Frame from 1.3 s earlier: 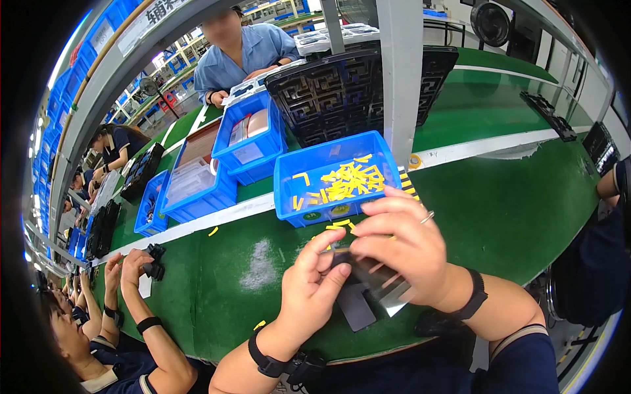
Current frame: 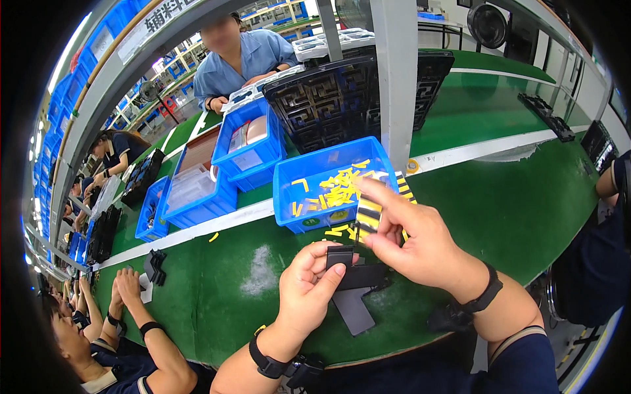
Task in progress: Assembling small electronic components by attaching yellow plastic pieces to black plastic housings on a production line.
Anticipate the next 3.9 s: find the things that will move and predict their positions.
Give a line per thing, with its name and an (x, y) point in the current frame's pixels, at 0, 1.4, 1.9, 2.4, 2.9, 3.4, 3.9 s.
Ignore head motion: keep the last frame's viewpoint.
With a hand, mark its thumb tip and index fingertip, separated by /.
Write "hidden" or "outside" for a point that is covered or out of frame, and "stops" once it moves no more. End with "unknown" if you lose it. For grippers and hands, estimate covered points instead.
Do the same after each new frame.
black L-shaped plastic housing: (355, 273) (259, 276) (254, 271) stops
black L-shaped plastic housing: (353, 306) (353, 306) (353, 306) (358, 298) (348, 298) (353, 285) (351, 286)
sheet of yellow and black adhesive strips: (372, 217) (356, 221) (353, 239) (371, 234) (369, 240) (369, 255) (366, 259)
left hand: (342, 267)/(337, 245) (248, 245)/(236, 227) (330, 263)/(328, 240) (368, 325)/(362, 266) (353, 292)/(348, 262) (348, 275)/(347, 259) (349, 276)/(345, 255)
right hand: (370, 238)/(361, 187) (362, 239)/(347, 213) (355, 251)/(359, 188) (360, 238)/(359, 228) (358, 246)/(354, 237) (357, 259)/(352, 248) (355, 258)/(358, 250)

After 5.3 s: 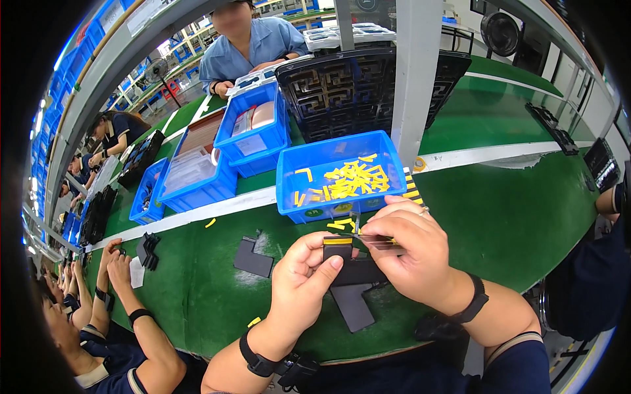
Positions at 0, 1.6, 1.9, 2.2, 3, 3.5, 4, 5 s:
black L-shaped plastic housing: (350, 267) (352, 269) (352, 266) (351, 265) (259, 252) (252, 254) stops
black L-shaped plastic housing: (352, 302) (352, 302) (352, 302) (352, 302) (352, 302) (352, 302) (352, 302) (361, 276)
sheet of yellow and black adhesive strips: (376, 241) (380, 198) (383, 200) (376, 202) (372, 214) (354, 238) (379, 217) (373, 238)
left hand: (339, 260)/(338, 235) (340, 268)/(336, 247) (339, 265)/(337, 243) (340, 264)/(337, 242) (251, 236)/(252, 221) (338, 258)/(334, 230) (322, 255)/(319, 246) (349, 264)/(347, 248)
right hand: (373, 243)/(370, 233) (370, 231)/(366, 220) (371, 232)/(366, 215) (366, 234)/(363, 223) (376, 229)/(372, 181) (358, 253)/(362, 189) (368, 226)/(369, 211) (360, 243)/(358, 233)

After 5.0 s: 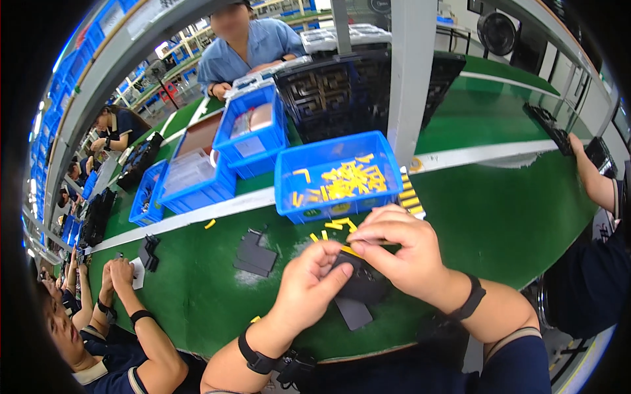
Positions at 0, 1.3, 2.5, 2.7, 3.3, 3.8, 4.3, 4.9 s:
black L-shaped plastic housing: (361, 279) (357, 277) (352, 272) (354, 273) (349, 271) (346, 269) (351, 270) (339, 269)
sheet of yellow and black adhesive strips: (373, 242) (358, 248) (374, 244) (376, 249) (376, 255) (376, 244) (375, 233) (361, 236)
left hand: (350, 267)/(347, 252) (347, 270)/(340, 251) (344, 266)/(344, 244) (346, 268)/(343, 246) (346, 267)/(339, 246) (339, 262)/(334, 244) (341, 265)/(339, 247) (332, 261)/(330, 243)
right hand: (359, 247)/(358, 238) (359, 257)/(366, 249) (367, 249)/(367, 243) (365, 251)/(364, 246) (361, 252)/(363, 244) (385, 202)/(376, 186) (366, 235)/(362, 224) (370, 239)/(361, 230)

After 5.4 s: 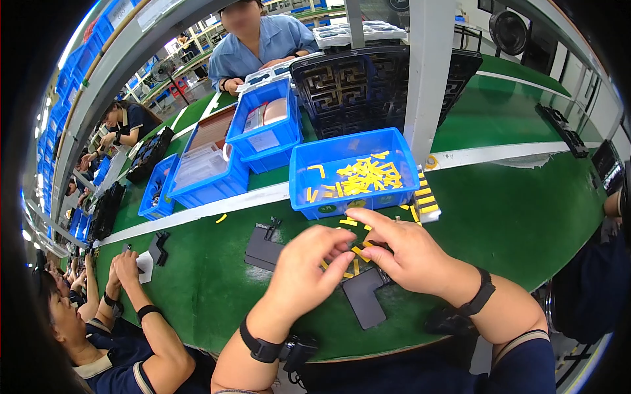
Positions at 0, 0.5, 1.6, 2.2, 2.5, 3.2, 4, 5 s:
black L-shaped plastic housing: (364, 295) (364, 295) (374, 279) (370, 273) (365, 267) (357, 268) (365, 263) (360, 258)
sheet of yellow and black adhesive strips: (363, 252) (375, 229) (391, 247) (370, 240) hidden hidden hidden hidden
left hand: (343, 253)/(342, 235) (332, 256)/(329, 243) (362, 265)/(359, 251) (362, 265)/(358, 247) (357, 259)/(353, 239) (362, 264)/(354, 233) (354, 256)/(354, 232) (354, 256)/(346, 233)
right hand: (366, 253)/(354, 212) (379, 228)/(379, 222) (371, 248)/(368, 241) (373, 249)/(376, 240) (377, 252)/(378, 246) (370, 260)/(372, 251) (379, 239)/(381, 231) (370, 239)/(373, 231)

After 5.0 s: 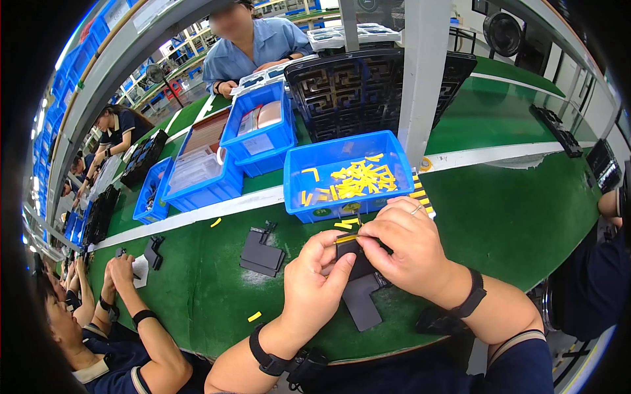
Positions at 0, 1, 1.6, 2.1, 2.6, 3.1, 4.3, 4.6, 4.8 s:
black L-shaped plastic housing: (357, 259) (360, 264) (357, 266) (266, 258) (260, 252) stops
black L-shaped plastic housing: (361, 300) (361, 300) (361, 300) (361, 300) (361, 300) (368, 296) (369, 277) stops
sheet of yellow and black adhesive strips: hidden (381, 213) (374, 222) (363, 231) (359, 252) (365, 235) hidden hidden hidden
left hand: (350, 257)/(342, 235) (346, 262)/(344, 241) (347, 260)/(344, 241) (254, 226)/(246, 208) (341, 251)/(339, 239) (373, 317)/(370, 264) (356, 265)/(354, 247) stops
right hand: (367, 240)/(370, 233) (378, 227)/(372, 215) (373, 232)/(369, 228) (372, 242)/(358, 206) (363, 250)/(361, 240) (371, 236)/(368, 228) (368, 245)/(368, 240) stops

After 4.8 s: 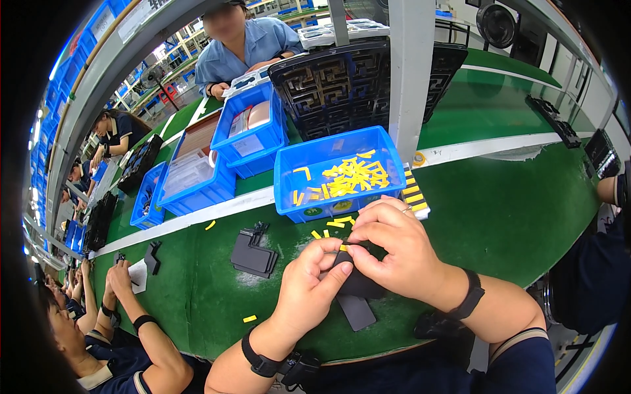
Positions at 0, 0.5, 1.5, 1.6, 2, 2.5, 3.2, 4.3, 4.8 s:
black L-shaped plastic housing: (357, 278) (354, 277) (352, 268) (352, 268) (345, 258) (352, 267) (349, 266) (253, 245) (244, 258)
left hand: (348, 265)/(343, 246) (343, 262)/(338, 244) (340, 260)/(334, 234) (341, 260)/(333, 235) (336, 254)/(330, 234) (342, 260)/(335, 239) (337, 259)/(334, 241) (268, 265)/(232, 219) (326, 259)/(325, 238)
right hand: (358, 248)/(360, 241) (367, 243)/(368, 239) (360, 243)/(364, 237) (359, 244)/(363, 238) (378, 208)/(381, 207) (370, 223)/(364, 214) (361, 228)/(355, 226) (364, 236)/(351, 218) (352, 258)/(334, 217)

